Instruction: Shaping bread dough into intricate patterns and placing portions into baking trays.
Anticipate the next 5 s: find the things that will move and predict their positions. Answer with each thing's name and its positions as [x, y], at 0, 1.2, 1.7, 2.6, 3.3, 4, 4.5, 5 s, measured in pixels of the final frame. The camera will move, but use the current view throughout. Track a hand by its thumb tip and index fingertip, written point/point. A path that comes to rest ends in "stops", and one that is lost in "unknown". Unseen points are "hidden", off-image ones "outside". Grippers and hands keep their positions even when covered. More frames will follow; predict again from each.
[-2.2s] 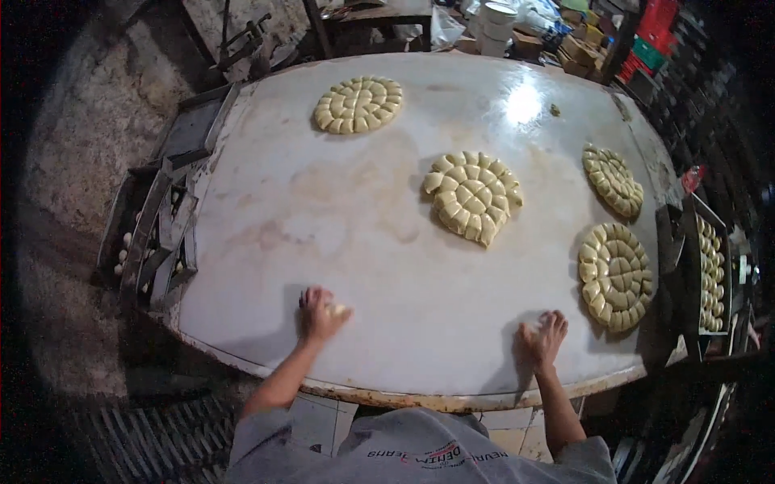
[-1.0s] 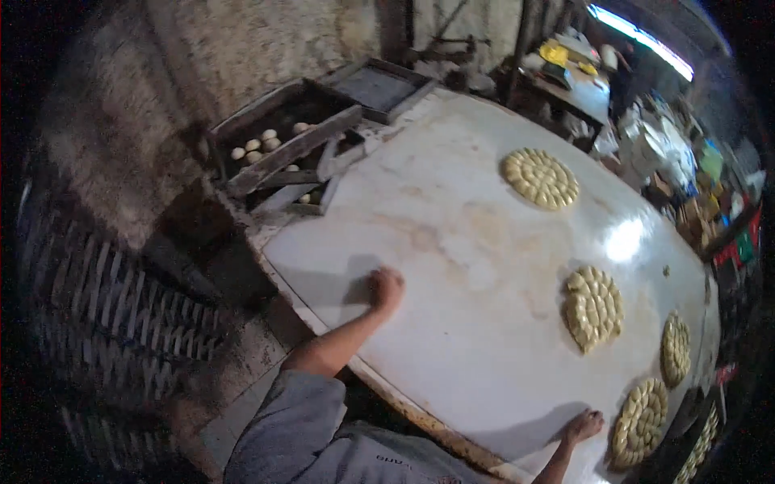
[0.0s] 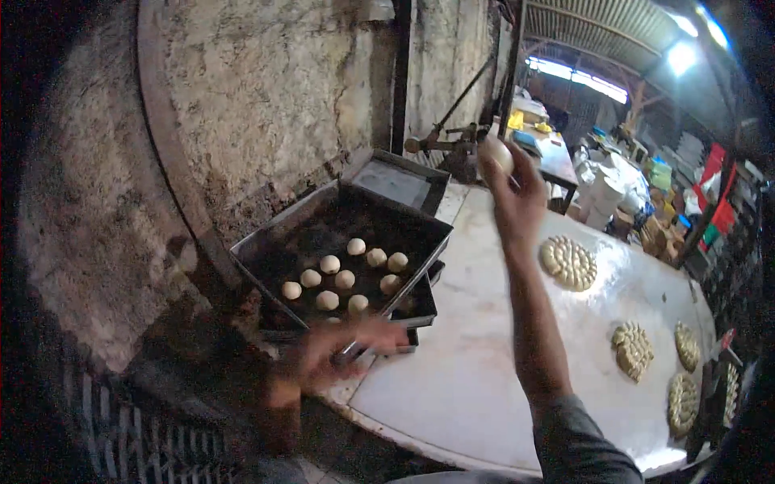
dough ball: [495, 157] hidden hidden hidden hidden [377, 246] [377, 246] hidden
dough ball: hidden [589, 322] [553, 433] [563, 414] [508, 436] [474, 411] [276, 276] [276, 276]
dough ball: hidden hidden [561, 427] [610, 415] [622, 441] [611, 432] [406, 255] [292, 258]
left hand: [377, 361]/[387, 337] [599, 319]/[587, 316] [569, 430]/[567, 423] [582, 408]/[578, 401] [527, 427]/[526, 428] [491, 409]/[493, 402] [283, 263]/[272, 256] [449, 450]/[459, 424]
right hand: [474, 169]/[491, 147] [637, 423]/[633, 428] [616, 418]/[612, 419] [617, 408]/[619, 407] [628, 430]/[630, 426] [613, 424]/[612, 423] [435, 271]/[419, 226] [386, 244]/[391, 232]

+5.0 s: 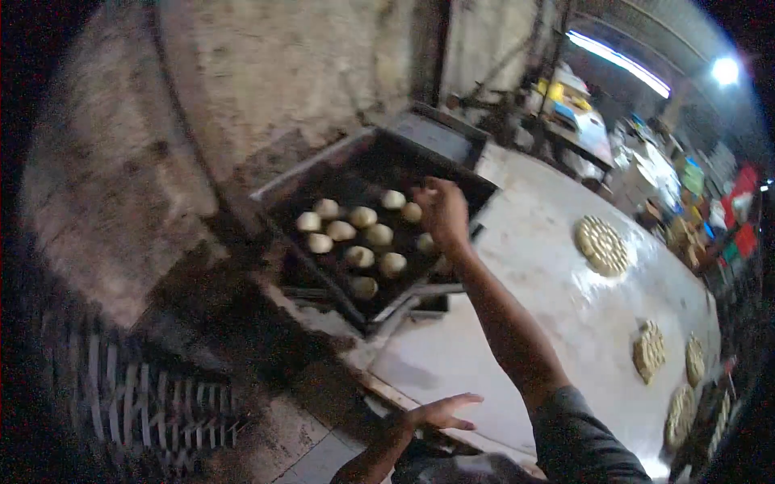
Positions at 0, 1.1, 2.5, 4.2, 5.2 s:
dough ball: hidden hidden [598, 400] [366, 194] hidden
dough ball: hidden [644, 338] [621, 420] [605, 283] hidden
left hand: [473, 428]/[484, 401] [585, 374]/[581, 363] [579, 394]/[576, 394] [344, 197]/[335, 181] [528, 420]/[533, 400]
right hand: [433, 201]/[438, 188] [647, 339]/[650, 337] [625, 415]/[630, 412] [602, 294]/[599, 271] [626, 409]/[629, 415]

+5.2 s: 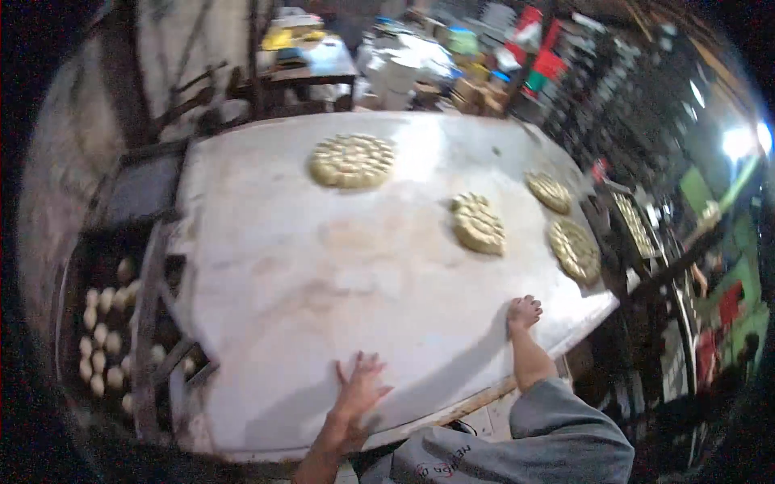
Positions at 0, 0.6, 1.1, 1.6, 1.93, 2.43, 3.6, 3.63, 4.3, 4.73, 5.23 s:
dough ball: hidden [449, 201] [435, 337] [427, 384] [431, 320] [392, 321] [80, 355] [86, 346] [73, 344] stops
dough ball: hidden [456, 200] [438, 336] [531, 338] [512, 296] [535, 289] [404, 278] [384, 275] [82, 327] stops
left hand: [393, 390]/[384, 365] [457, 203]/[449, 199] [434, 330]/[431, 326] [440, 374]/[428, 368] [444, 310]/[440, 313] [398, 318]/[396, 320] [65, 305]/[55, 303] [80, 312]/[68, 309] [339, 423]/[327, 401] [384, 358]/[359, 333] [412, 310]/[387, 295]
right hand: [512, 296]/[521, 298] [537, 286]/[540, 283] [520, 292]/[519, 291] [534, 332]/[537, 327] [510, 292]/[514, 287] [529, 282]/[531, 281] [429, 282]/[418, 264] [392, 281]/[382, 257] [192, 199]/[199, 185] [529, 316]/[533, 315] [504, 210]/[506, 212]

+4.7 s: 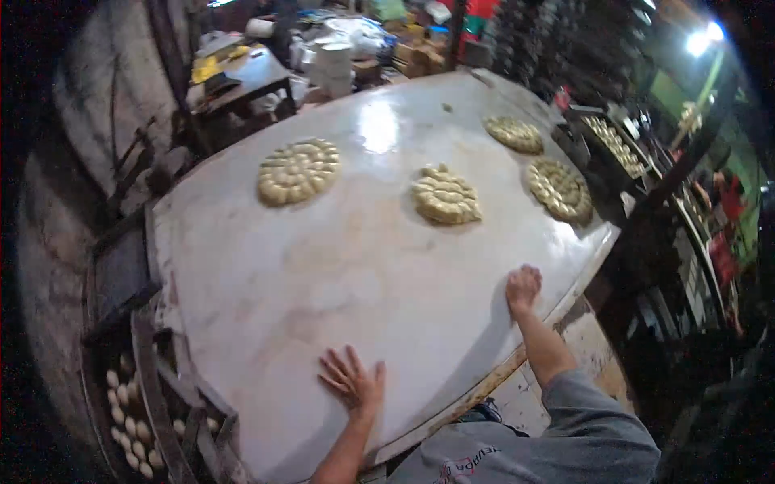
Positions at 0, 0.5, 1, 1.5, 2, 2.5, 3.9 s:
dough ball: hidden hidden [381, 365] [423, 392] [438, 365] [399, 356] [141, 479]
dough ball: hidden hidden [358, 343] [539, 304] [532, 299] [524, 271] [157, 405]
left hand: [395, 361]/[363, 343] [411, 304]/[381, 296] [365, 367]/[351, 359] [432, 384]/[413, 375] [434, 358]/[431, 362] [391, 352]/[392, 356] outside
right hand: [540, 274]/[544, 271] [485, 166]/[488, 167] [353, 343]/[346, 331] [529, 294]/[533, 283] [520, 295]/[522, 288] [515, 268]/[516, 260] [154, 389]/[153, 376]

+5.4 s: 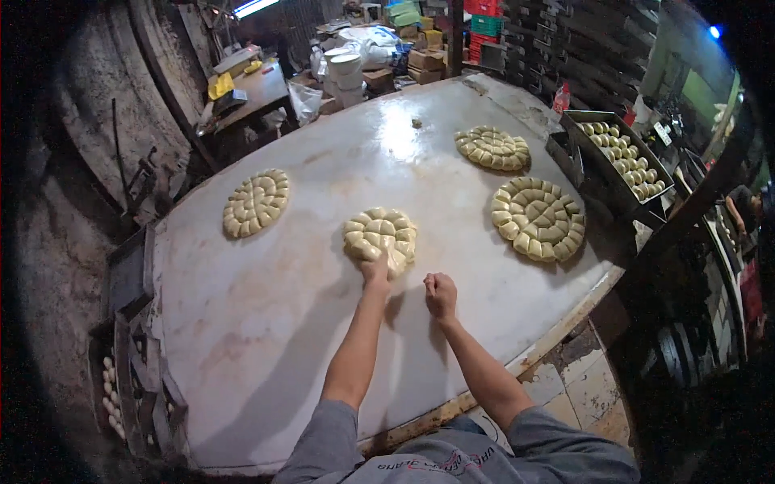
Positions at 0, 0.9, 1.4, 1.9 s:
dough piece: [371, 252] [350, 411] [361, 419] [316, 388]
dough piece: [380, 244] [331, 393] [407, 398] [415, 348]
oblong dough piece: hidden [508, 308] [470, 296] [470, 296]
left hand: [384, 247]/[374, 254] [335, 405]/[336, 391] [360, 421]/[361, 414] [326, 379]/[322, 377]
right hand: [430, 275]/[428, 282] [502, 312]/[496, 302] [407, 394]/[405, 388] [402, 342]/[405, 338]

